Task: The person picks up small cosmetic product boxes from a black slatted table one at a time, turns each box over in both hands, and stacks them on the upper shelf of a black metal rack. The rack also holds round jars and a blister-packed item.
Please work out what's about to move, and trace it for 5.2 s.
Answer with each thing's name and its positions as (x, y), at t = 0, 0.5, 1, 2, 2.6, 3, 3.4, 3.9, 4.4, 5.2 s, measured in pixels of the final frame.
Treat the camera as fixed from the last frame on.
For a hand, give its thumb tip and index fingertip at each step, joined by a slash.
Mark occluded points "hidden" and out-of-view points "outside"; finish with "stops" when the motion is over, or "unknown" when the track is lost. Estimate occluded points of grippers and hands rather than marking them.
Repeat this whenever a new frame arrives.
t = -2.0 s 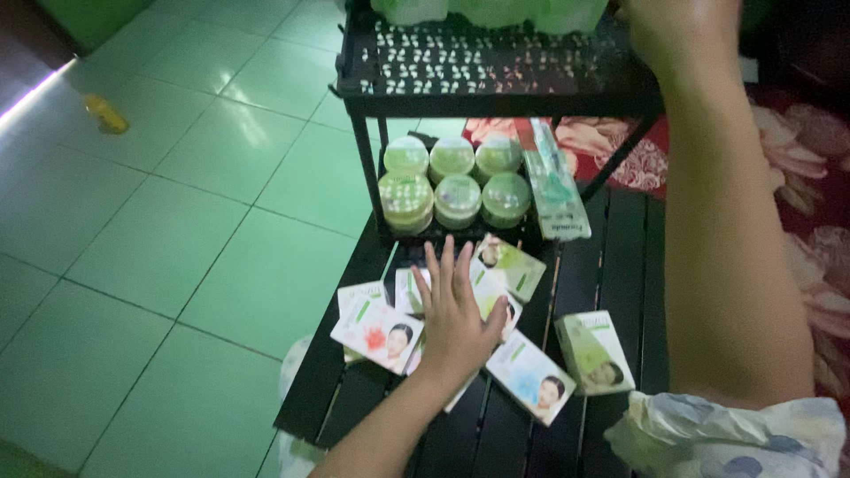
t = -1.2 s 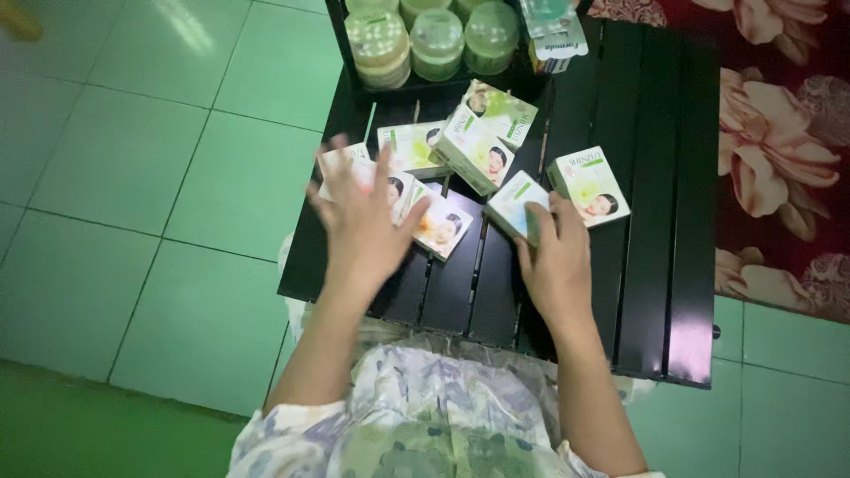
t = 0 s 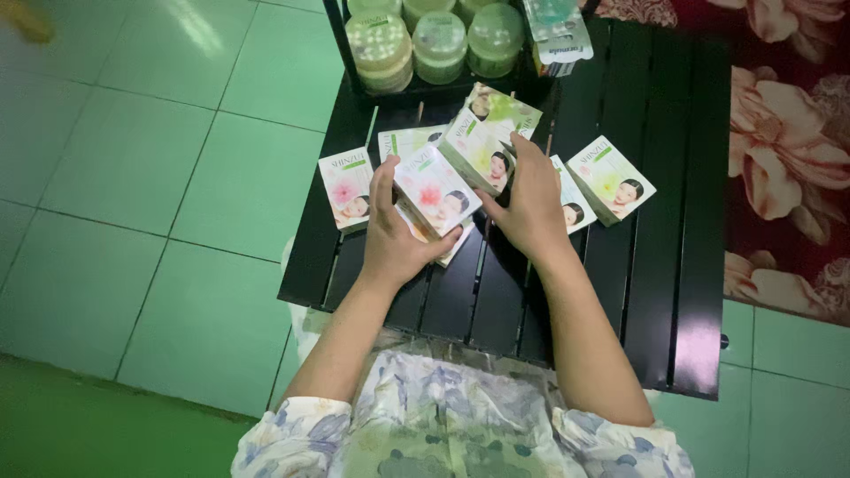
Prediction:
white soap box with yellow-green flower: (478, 150) (502, 143) (483, 155) (455, 189) (489, 126) outside outside outside outside outside
white soap box with red flower: (436, 190) (443, 192) (495, 201) stops
left hand: (457, 232)/(391, 165) (465, 237)/(405, 164) (482, 256)/(460, 203) (434, 213)/(399, 167) (409, 201)/(380, 162) (406, 200)/(376, 162) (409, 200)/(385, 163) (410, 202)/(387, 166) stops
right hand: (480, 195)/(514, 133) (500, 188)/(545, 127) (498, 196)/(531, 141) (493, 215)/(499, 152) (520, 162)/(532, 81) outside outside outside outside outside

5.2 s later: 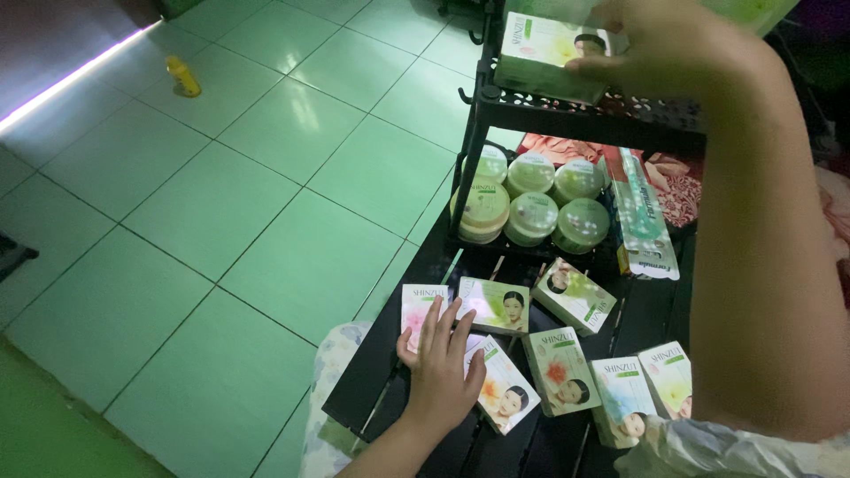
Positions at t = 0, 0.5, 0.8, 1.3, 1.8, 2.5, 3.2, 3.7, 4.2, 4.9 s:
white soap box with yellow-green flower: (554, 53) (557, 36) (563, 30) (561, 36) (555, 65) hidden hidden hidden hidden hidden
white soap box with yellow-green flower: (574, 295) (574, 295) (574, 295) (574, 295) (574, 295) (574, 295) (569, 297) (538, 314) (545, 355) (560, 324)
left hand: (478, 354)/(469, 315) (478, 356)/(471, 315) (479, 357)/(471, 316) (478, 357)/(471, 318) (477, 349)/(470, 314) (478, 354)/(470, 318) (520, 315)/(513, 275) (520, 329)/(525, 287) (524, 332)/(527, 322) (533, 356)/(525, 291)
right hand: (571, 69)/(594, 33) (588, 46)/(612, 16) (593, 37)/(611, 1) (618, 24)/(615, 5) (666, 133)/(689, 104) (589, 344)/(611, 319) (565, 349)/(622, 315) (630, 351)/(597, 319) (581, 352)/(577, 319) (571, 365)/(608, 315)

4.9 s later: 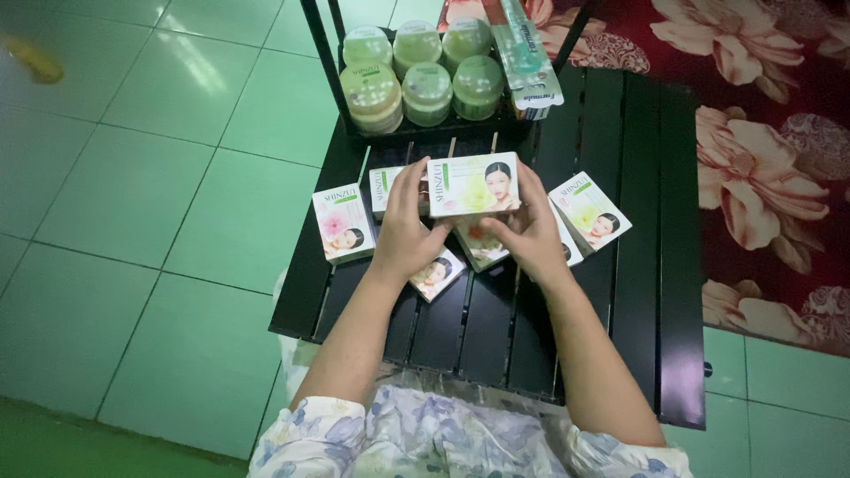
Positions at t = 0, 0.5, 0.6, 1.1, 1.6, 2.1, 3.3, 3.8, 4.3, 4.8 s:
white soap box with yellow-green flower: (473, 185) (472, 186) (472, 186) (474, 190) (461, 190) (461, 194) (471, 206) (463, 205) (483, 195) (475, 201)
left hand: (452, 220)/(424, 159) (454, 218)/(423, 159) (453, 218)/(424, 160) (446, 212)/(426, 160) (453, 215)/(413, 158) (456, 221)/(412, 164) (469, 241)/(426, 174) (455, 224)/(425, 166) (479, 267)/(431, 174) (459, 237)/(444, 180)
right hand: (488, 217)/(510, 159) (489, 216)/(512, 184) (489, 216)/(512, 184) (494, 214)/(514, 188) (478, 226)/(502, 187) (492, 210)/(499, 190) (501, 207)/(499, 181) (505, 200)/(496, 176) (521, 195)/(510, 182) (533, 204)/(497, 177)

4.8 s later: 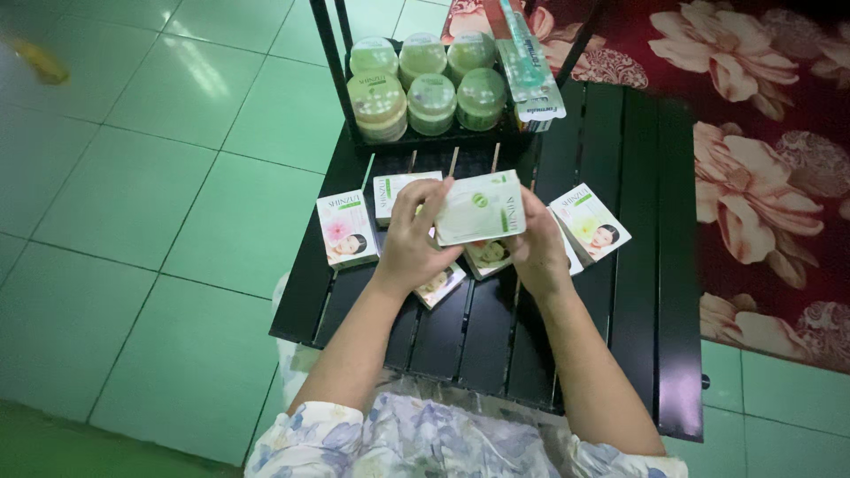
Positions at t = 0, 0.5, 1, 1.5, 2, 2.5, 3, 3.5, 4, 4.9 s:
white soap box with yellow-green flower: (479, 207) (486, 203) (486, 203) (473, 199) (500, 202) (492, 217) (487, 214) (475, 209) stops
left hand: (462, 243)/(450, 186) (474, 239)/(435, 172) (474, 239)/(443, 172) (468, 242)/(476, 214) (475, 238)/(438, 169) (485, 248)/(451, 177) (479, 240)/(451, 187) (482, 242)/(439, 177) (475, 237)/(439, 182) (477, 249)/(429, 186)
right hand: (537, 211)/(501, 184) (528, 205)/(507, 187) (528, 205)/(506, 185) (465, 251)/(500, 186) (533, 211)/(527, 191) (538, 211)/(512, 207) (532, 205)/(515, 181) (517, 209)/(498, 197) (515, 209)/(506, 197) (474, 250)/(509, 175)

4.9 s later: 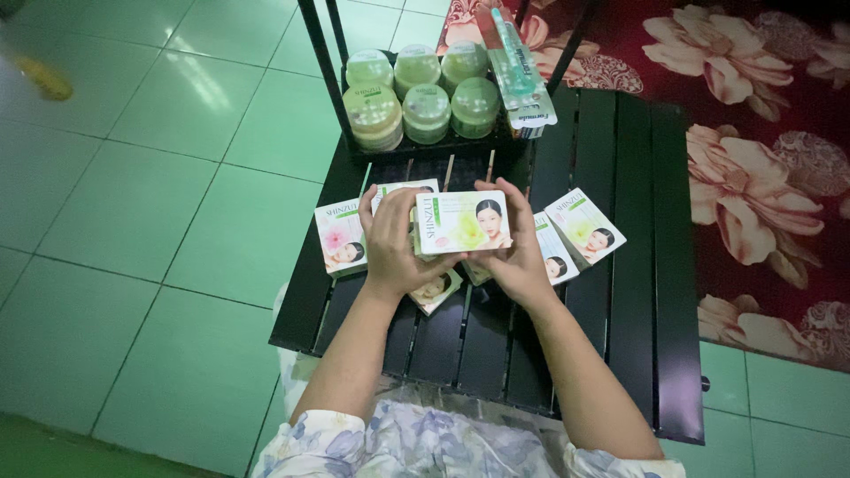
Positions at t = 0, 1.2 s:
left hand: (470, 256)/(420, 194) (454, 241)/(420, 180)
right hand: (467, 256)/(499, 183) (474, 239)/(504, 177)

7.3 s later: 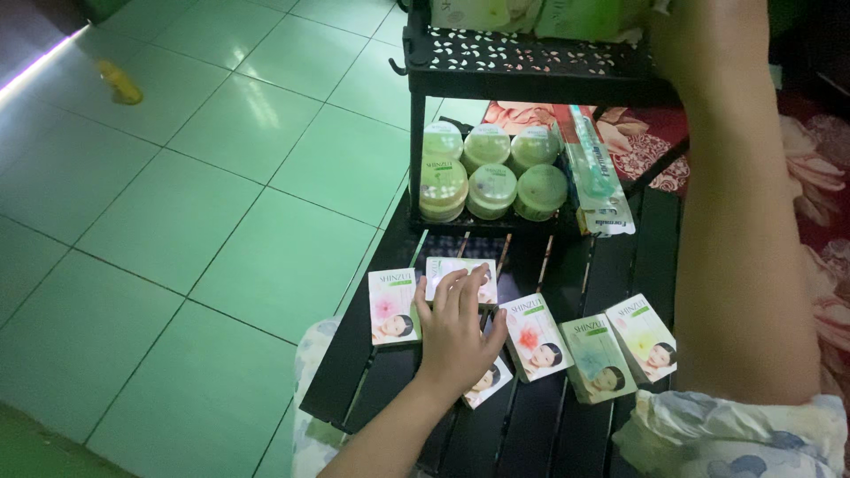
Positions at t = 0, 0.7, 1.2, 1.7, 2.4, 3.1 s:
white soap box with yellow-green flower: (483, 13) (483, 13) (483, 13) (471, 4) outside hidden
white soap box with yellow-green flower: (591, 19) (588, 16) (609, 12) (639, 5) (639, 5) hidden
left hand: (501, 314)/(483, 267) (502, 312)/(484, 268) (502, 313)/(484, 267) (488, 299)/(465, 256) (485, 301)/(461, 260) (484, 296)/(464, 266)
right hand: (659, 17)/outside outside unknown

